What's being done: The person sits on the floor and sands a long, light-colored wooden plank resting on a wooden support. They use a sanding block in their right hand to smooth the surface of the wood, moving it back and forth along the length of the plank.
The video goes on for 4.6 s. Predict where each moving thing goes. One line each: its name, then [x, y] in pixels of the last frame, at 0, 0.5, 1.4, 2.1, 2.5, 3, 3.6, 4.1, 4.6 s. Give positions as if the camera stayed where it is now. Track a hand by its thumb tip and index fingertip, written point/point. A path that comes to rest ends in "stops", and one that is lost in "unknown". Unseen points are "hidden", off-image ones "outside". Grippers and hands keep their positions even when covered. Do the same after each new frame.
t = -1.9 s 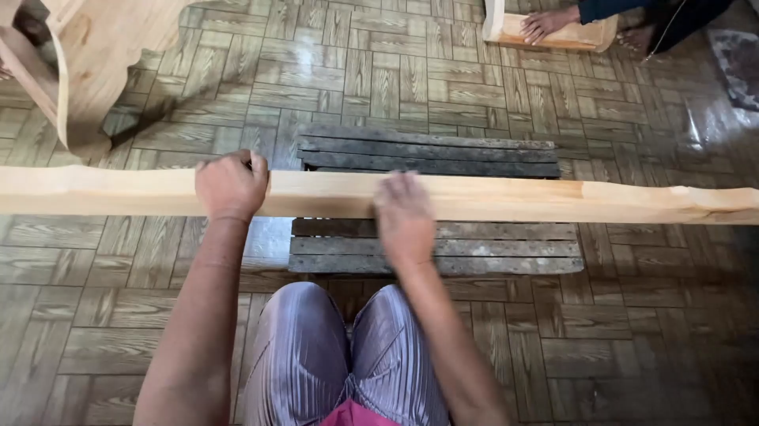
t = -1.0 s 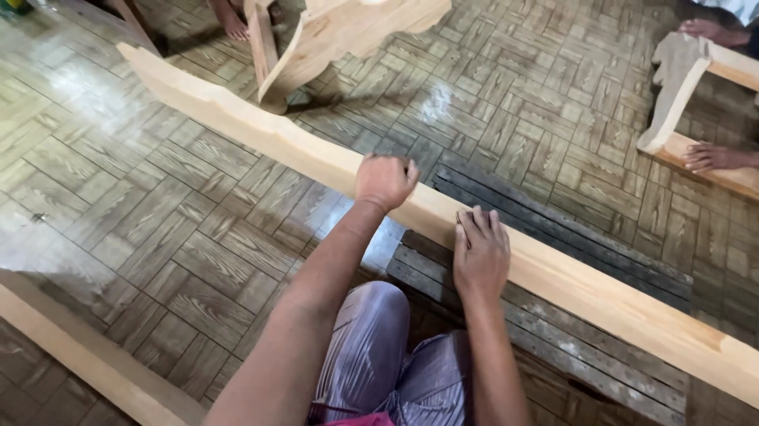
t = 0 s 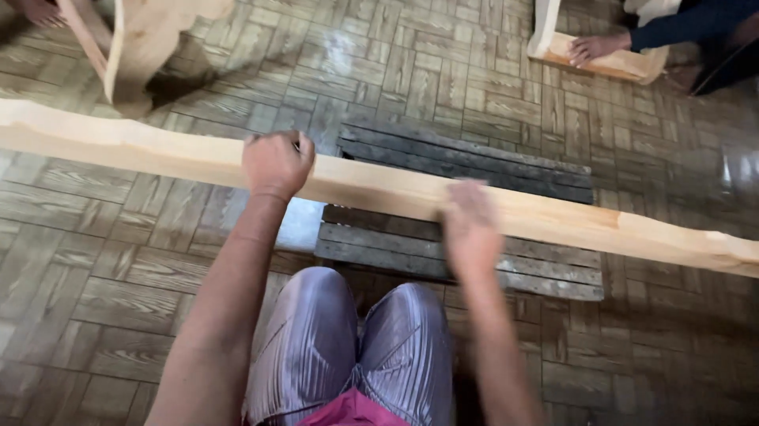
reddish-brown sandpaper piece: [467, 189] [457, 180] [440, 188] [443, 173] [448, 176] [471, 183] [561, 211] hidden hidden
right hand: [453, 204]/[447, 191] [442, 196]/[438, 184] [420, 202]/[419, 184] [427, 188]/[421, 179] [433, 189]/[425, 176] [457, 198]/[455, 183] [543, 225]/[549, 209] [408, 199]/[399, 195] [596, 180]/[594, 187]

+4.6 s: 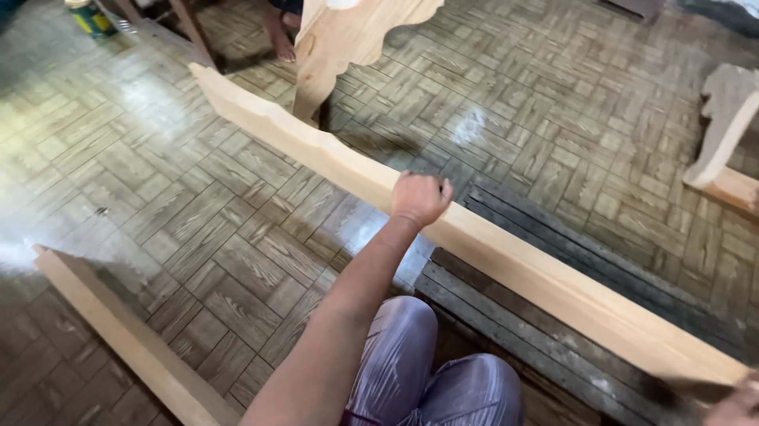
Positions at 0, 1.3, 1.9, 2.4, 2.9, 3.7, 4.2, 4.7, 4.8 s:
reddish-brown sandpaper piece: hidden [632, 307] outside [630, 313] [627, 310] [480, 220] [413, 172] [422, 196] [375, 172]
left hand: [447, 180]/[433, 205] [541, 239]/[537, 221] [546, 244]/[528, 249] [555, 258]/[528, 250] [469, 252]/[471, 214] [473, 204]/[470, 192] [430, 182]/[427, 181] [433, 213]/[442, 206] [381, 184]/[388, 173]
right hand: [756, 344]/[751, 352] [610, 306]/[610, 296] outside [614, 316]/[620, 300] [613, 315]/[621, 300] [504, 209]/[492, 209] [487, 220]/[502, 210] [498, 229]/[500, 235] [498, 229]/[499, 237]

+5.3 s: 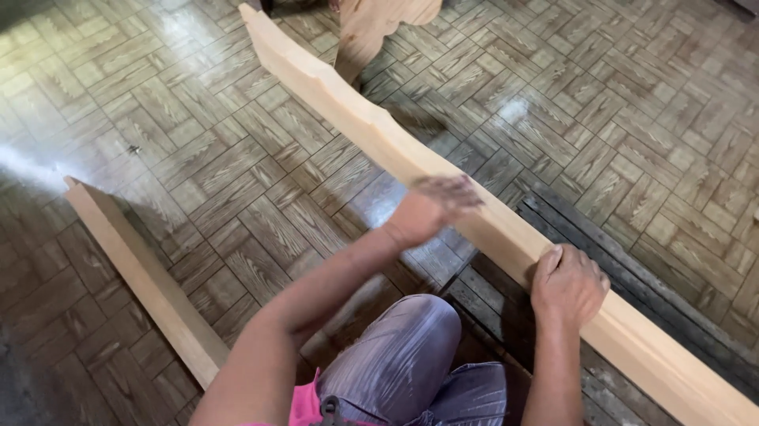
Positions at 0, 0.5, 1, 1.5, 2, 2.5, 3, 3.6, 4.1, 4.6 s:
reddish-brown sandpaper piece: [457, 189] [435, 168] [384, 115] [400, 141] [497, 224] [459, 182] [400, 141] [539, 243] [497, 203] hidden
left hand: [472, 213]/[480, 202] [438, 176]/[454, 181] [391, 141]/[405, 125] [395, 152]/[416, 149] [510, 255]/[518, 237] [471, 196]/[474, 193] [414, 154]/[422, 148] [540, 268]/[560, 263] [510, 226]/[518, 215] [455, 171]/[453, 178]
right hand: [558, 251]/[557, 259] [558, 251]/[558, 258] [560, 250]/[557, 256] [559, 251]/[554, 258] [558, 251]/[558, 257] [561, 252]/[558, 262] [608, 287]/[604, 294] [626, 298]/[618, 300] [662, 341]/[657, 339] [661, 339]/[656, 337]

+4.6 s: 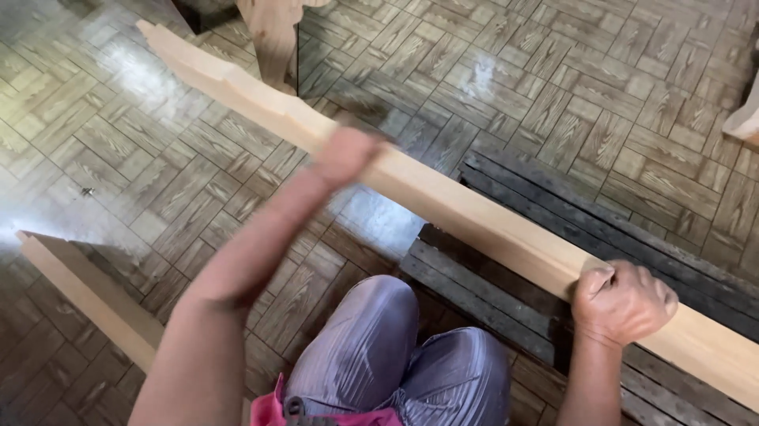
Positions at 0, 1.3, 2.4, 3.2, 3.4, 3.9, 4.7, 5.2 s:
reddish-brown sandpaper piece: hidden [519, 236] [388, 163] [376, 147] [328, 125] [502, 210] [277, 110] [263, 98]
left hand: [382, 146]/[386, 154] [534, 253]/[531, 242] [389, 176]/[412, 165] [381, 168]/[387, 161] [336, 139]/[335, 127] [508, 237]/[526, 221] [284, 119]/[295, 105] [267, 110]/[283, 98]
right hand: [612, 274]/[609, 273] [615, 272]/[615, 275] [621, 275]/[616, 280] [608, 268]/[607, 271] [607, 267]/[607, 272] [608, 266]/[610, 269] [631, 281]/[626, 275] [633, 282]/[630, 272]

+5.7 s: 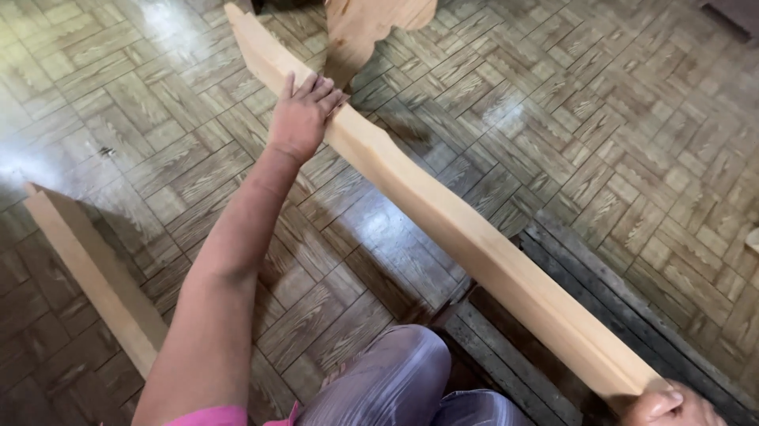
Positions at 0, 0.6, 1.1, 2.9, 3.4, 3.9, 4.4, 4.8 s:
reddish-brown sandpaper piece: [325, 91] [342, 106] [401, 171] [396, 159] [524, 281] [346, 145] [331, 98] [365, 137]
left hand: [333, 108]/[345, 93] [354, 113]/[356, 105] [417, 198]/[423, 175] [408, 173]/[423, 163] [518, 303]/[549, 299] [364, 157]/[373, 138] [348, 111]/[346, 104] [376, 154]/[382, 136]
right hand: [674, 396]/[667, 382] [673, 393]/[663, 378] [677, 385]/[664, 380] [664, 396]/[651, 385] [681, 394]/[673, 380] [486, 272]/[513, 235] [434, 236]/[458, 193] [434, 233]/[461, 196]

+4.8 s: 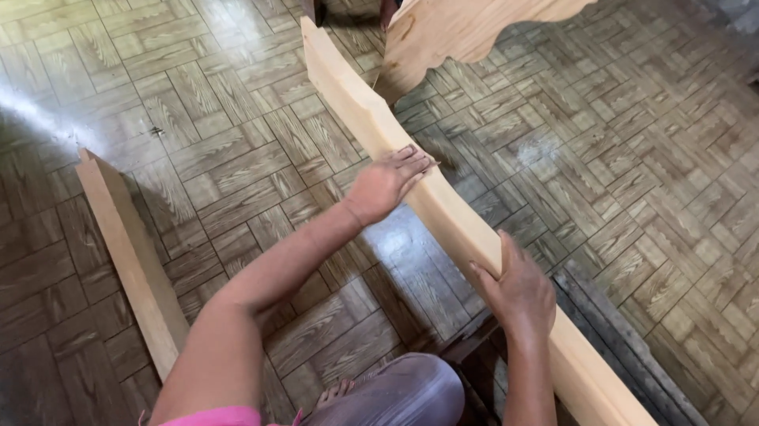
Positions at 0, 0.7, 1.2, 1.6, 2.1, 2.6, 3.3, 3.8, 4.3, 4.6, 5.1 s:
reddish-brown sandpaper piece: [416, 160] [399, 150] [356, 97] [322, 38] [367, 92] [339, 63] [429, 163] [603, 353] [643, 400] [656, 414] outside
left hand: [424, 177]/[432, 162] [397, 163]/[412, 155] [356, 105]/[375, 98] [315, 54]/[332, 42] [371, 102]/[378, 91] [352, 68]/[360, 67] [435, 178]/[439, 162] [591, 393]/[593, 379] [586, 356]/[649, 331] [565, 301]/[569, 287] [570, 300]/[558, 297]
right hand: [471, 265]/[503, 233] [472, 267]/[501, 233] [473, 264]/[505, 232] [472, 259]/[502, 228] [473, 265]/[506, 234] [475, 264]/[501, 237] [532, 332]/[575, 304] [594, 394]/[619, 361] [597, 406]/[629, 385] [628, 418]/[640, 401] outside

